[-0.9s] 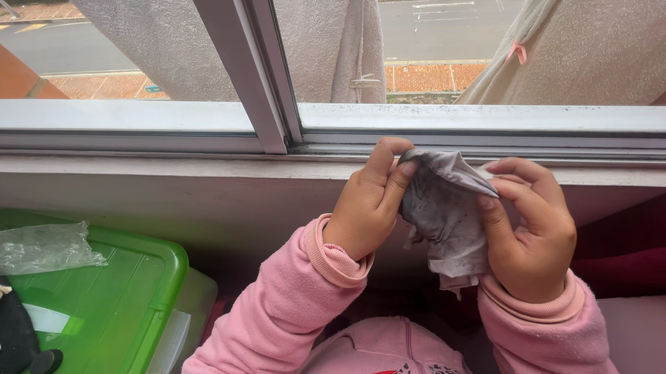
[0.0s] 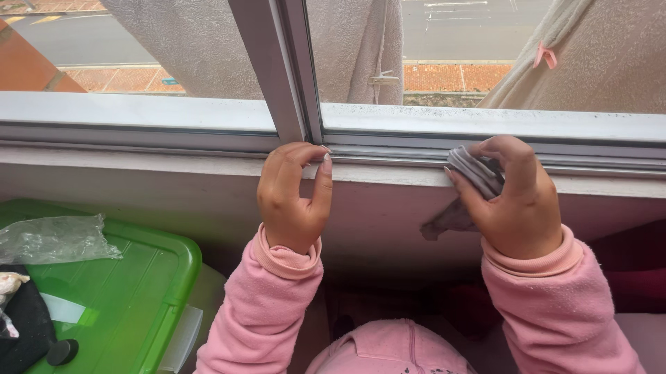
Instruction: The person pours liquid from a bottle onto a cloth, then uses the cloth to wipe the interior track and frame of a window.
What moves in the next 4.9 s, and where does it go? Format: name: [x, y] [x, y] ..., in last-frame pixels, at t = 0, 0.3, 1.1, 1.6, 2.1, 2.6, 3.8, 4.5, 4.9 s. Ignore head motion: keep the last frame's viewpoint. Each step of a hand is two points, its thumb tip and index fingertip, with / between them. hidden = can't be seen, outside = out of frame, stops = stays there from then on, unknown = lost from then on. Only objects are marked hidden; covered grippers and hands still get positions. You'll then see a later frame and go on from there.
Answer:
dirty gray cloth: [468, 185] [443, 194] [322, 160] [349, 177] [354, 163] [378, 160] [359, 169] [322, 162] [345, 162]
left hand: [329, 159]/[324, 152] [311, 156]/[306, 152] [307, 155]/[300, 148] [317, 159]/[317, 143] [312, 153]/[311, 142] [335, 163]/[336, 146] [319, 157]/[324, 150] [286, 170]/[290, 157] [263, 168]/[258, 153]
right hand: [450, 170]/[485, 149] [431, 165]/[438, 155] [334, 159]/[321, 146] [332, 170]/[333, 138] [366, 148]/[348, 127] [380, 173]/[369, 144] [362, 160]/[349, 145] [330, 162]/[315, 148] [353, 160]/[336, 146]

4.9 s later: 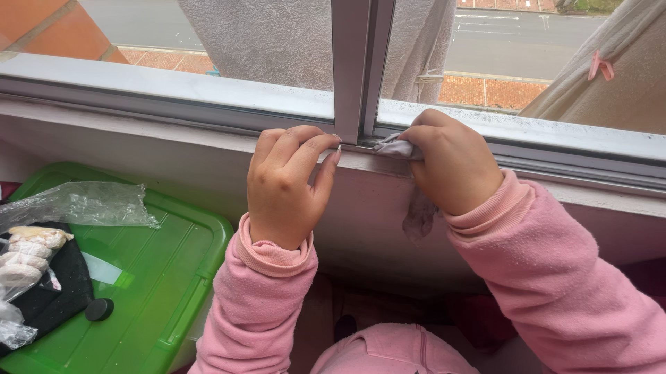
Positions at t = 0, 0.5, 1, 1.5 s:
dirty gray cloth: [406, 156] [377, 149] [376, 137] [617, 184]
left hand: [334, 151]/[334, 136] [355, 159]/[356, 145] [370, 156]/[375, 136] [393, 155]/[400, 140]
right hand: [414, 154]/[398, 139] [390, 150]/[377, 137] [391, 152]/[381, 140] [642, 212]/[625, 181]

